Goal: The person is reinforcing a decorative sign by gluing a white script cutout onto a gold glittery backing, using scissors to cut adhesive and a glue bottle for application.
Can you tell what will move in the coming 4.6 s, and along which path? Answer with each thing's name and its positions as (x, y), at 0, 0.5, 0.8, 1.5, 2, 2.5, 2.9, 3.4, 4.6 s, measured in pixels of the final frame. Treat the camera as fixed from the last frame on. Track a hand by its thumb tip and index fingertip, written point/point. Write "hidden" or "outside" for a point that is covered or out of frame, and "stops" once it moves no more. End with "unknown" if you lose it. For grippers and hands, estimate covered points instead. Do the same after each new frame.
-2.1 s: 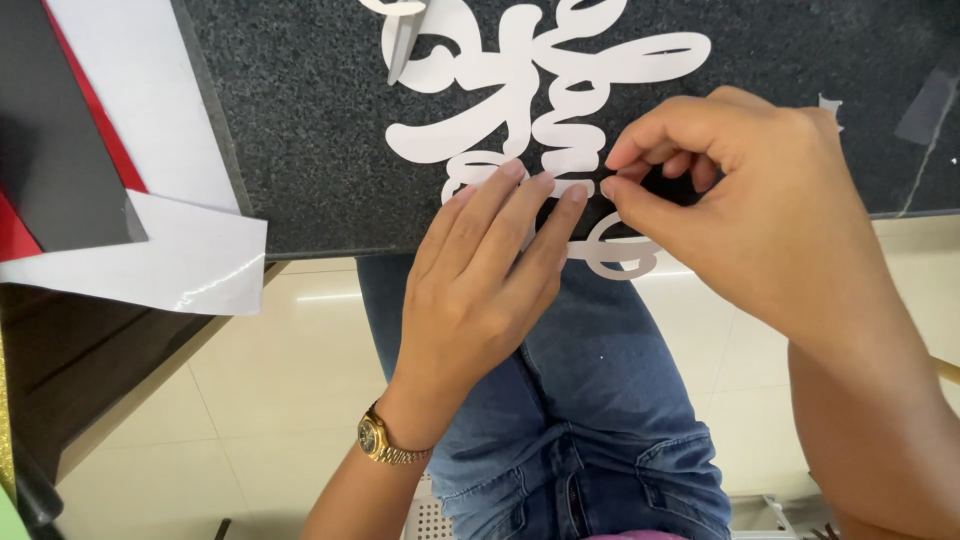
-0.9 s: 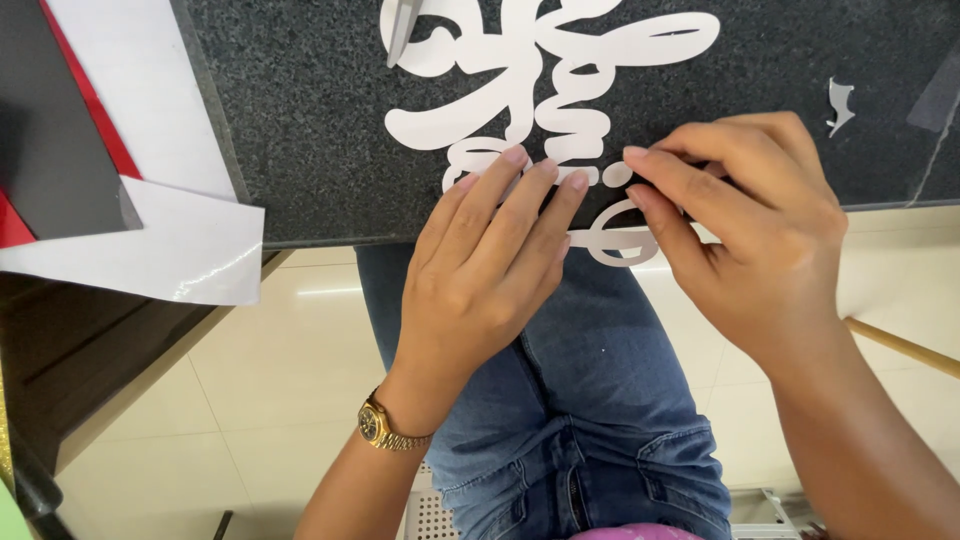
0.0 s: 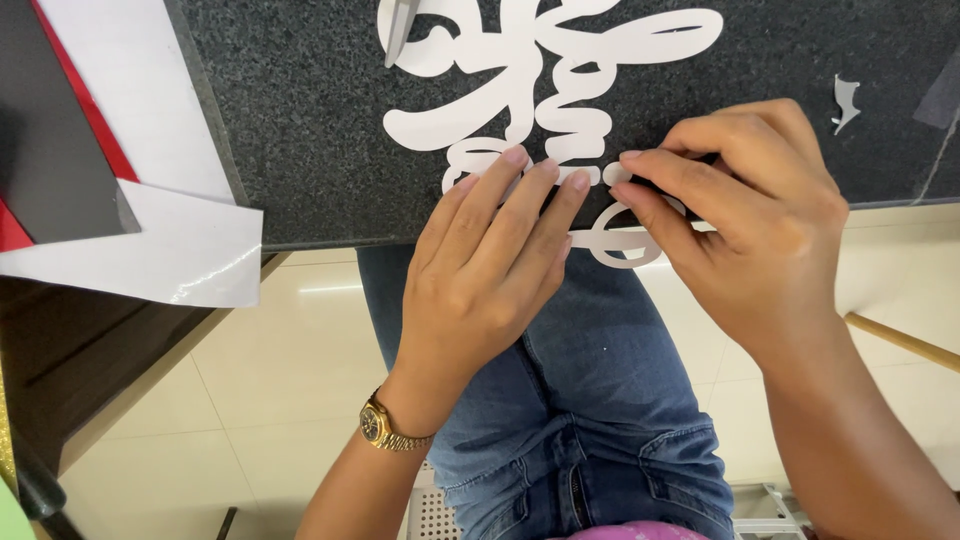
small white paper dot: (615, 174) (613, 175) (617, 174) (617, 176) (619, 174) (629, 174) (636, 182) (639, 183) hidden
left hand: (556, 216)/(581, 176) (555, 218)/(581, 177) (556, 219)/(581, 178) (554, 219)/(581, 176) (557, 218)/(584, 175) (589, 236)/(594, 173) (602, 261)/(594, 182) (609, 256)/(611, 181) (602, 275)/(591, 196)
right hand: (616, 160)/(630, 162) (619, 162)/(628, 159) (663, 149)/(644, 148) (630, 166)/(623, 160) (635, 198)/(617, 177) (643, 200)/(626, 175) (693, 188)/(673, 166) (659, 207)/(634, 182) (673, 213)/(735, 230)

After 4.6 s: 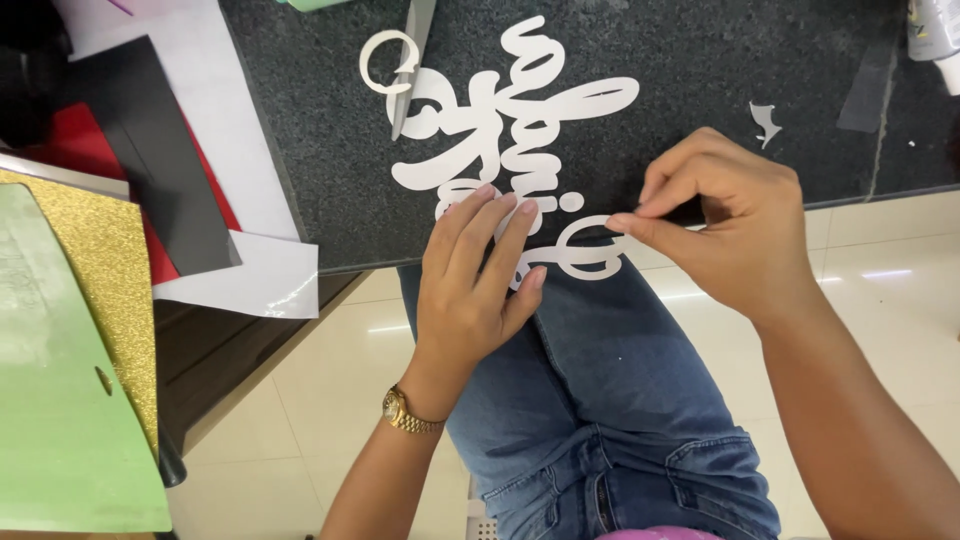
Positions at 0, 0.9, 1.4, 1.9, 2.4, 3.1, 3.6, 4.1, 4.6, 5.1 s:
silver glue tube with binder clip: (936, 33) (936, 33) (936, 33) (936, 33) (936, 33) (936, 33) (936, 33) outside outside outside
left hand: (540, 268)/(531, 209) (281, 422)/(297, 419) (418, 435)/(436, 412) outside/(584, 449) outside/(603, 447) (553, 433)/(563, 443) (503, 440)/(513, 441) (533, 452)/(539, 415) (656, 503)/(627, 469) outside
right hand: (607, 218)/(654, 226) (809, 217)/(826, 211) (852, 263)/(849, 263) outside/(621, 495) outside/(598, 533) (751, 458)/(727, 453) outside outside outside outside

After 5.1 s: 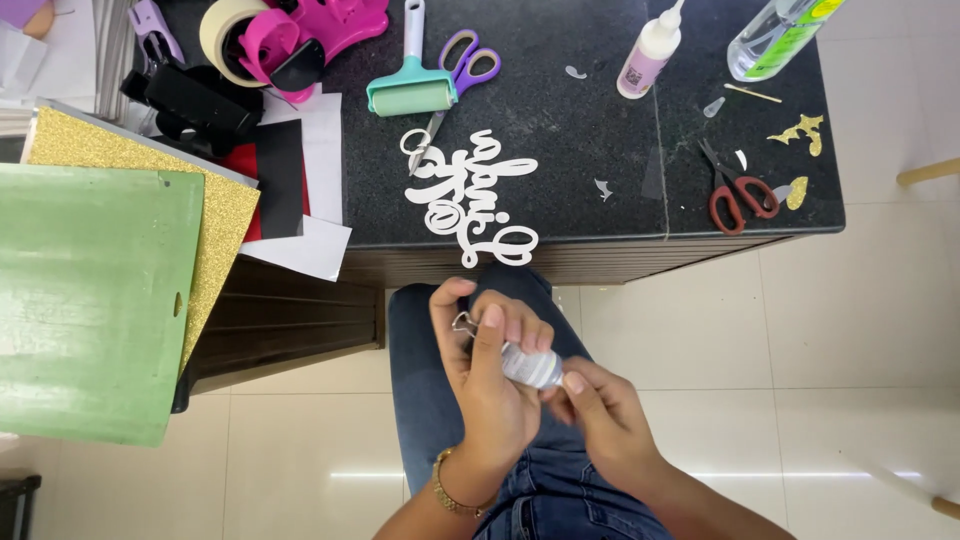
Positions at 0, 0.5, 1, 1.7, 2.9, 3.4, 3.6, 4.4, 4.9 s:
silver glue tube with binder clip: (526, 364) (545, 371) (740, 35) (693, 48) stops
white glue bottle with pink label: (648, 56) (648, 56) (648, 56) (648, 56) (640, 65) (571, 252) (547, 357) (551, 473) (562, 463)
left hand: (496, 313)/(475, 296) (519, 329)/(492, 316) (482, 427)/(459, 373) (473, 418)/(465, 388) (475, 415)/(470, 400) (511, 370)/(485, 306) (563, 405)/(536, 332) (582, 523)/(548, 444) (560, 508)/(553, 455)
right hand: (568, 379)/(558, 403) (584, 370)/(590, 406) (771, 65)/(763, 87) (717, 84)/(715, 83) (657, 33)/(644, 25) (625, 166)/(592, 186) (596, 284)/(543, 291) (629, 400)/(588, 402) (639, 427)/(602, 427)

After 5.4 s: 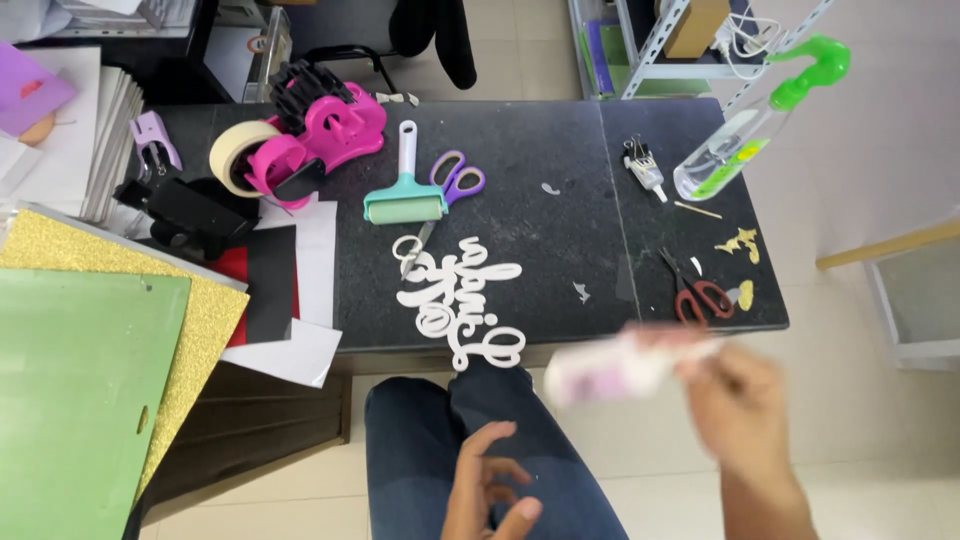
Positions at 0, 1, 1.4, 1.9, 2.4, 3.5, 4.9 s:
white glue bottle with pink label: (612, 369) (637, 156) stops
red-handled scissors: (694, 293) (695, 285) (725, 319) (858, 442) (724, 391) (657, 270) (657, 270)
left hand: (537, 500)/(511, 434) (589, 233)/(569, 183) (663, 309)/(610, 237) (758, 307)/(717, 243) (639, 387)/(649, 345) (480, 347)/(485, 313) (479, 346)/(487, 310)
right hand: (688, 357)/(661, 348) (685, 297)/(702, 286) (707, 307)/(720, 302) (837, 425)/(842, 419) (696, 385)/(710, 365) (521, 339)/(506, 315) (513, 339)/(502, 313)

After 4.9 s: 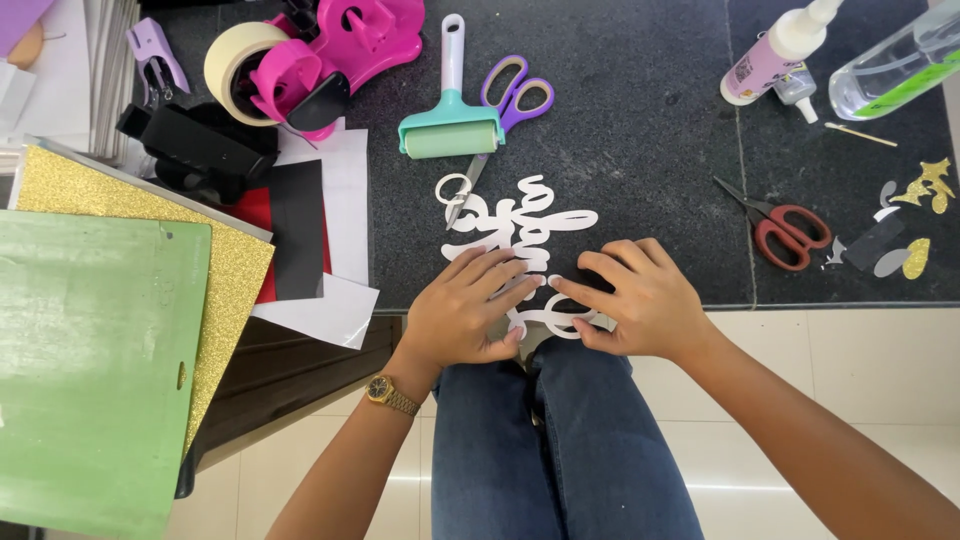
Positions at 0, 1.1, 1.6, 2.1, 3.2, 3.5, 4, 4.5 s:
ring-shaped gold and white cutout: (453, 189) (442, 187) (554, 230) (595, 267) (825, 225) stops
purple-handled scissors: (506, 117) (506, 117) (506, 117) (506, 117) (490, 131) stops
teal hand roller: (450, 125) (450, 125) (450, 125) (450, 125) (435, 85) stops
left hand: (527, 326)/(539, 281) (433, 193)/(433, 189) (543, 233)/(540, 224) (589, 268)/(585, 254) (414, 163)/(412, 149) (448, 245)/(454, 201) (494, 285)/(500, 225) (510, 344)/(526, 278)
right hand: (570, 316)/(557, 283) (580, 318)/(584, 271) (589, 294)/(597, 255) (617, 264)/(611, 268) (674, 241)/(671, 224) (563, 285)/(557, 226) (540, 324)/(539, 274) (546, 321)/(545, 278)

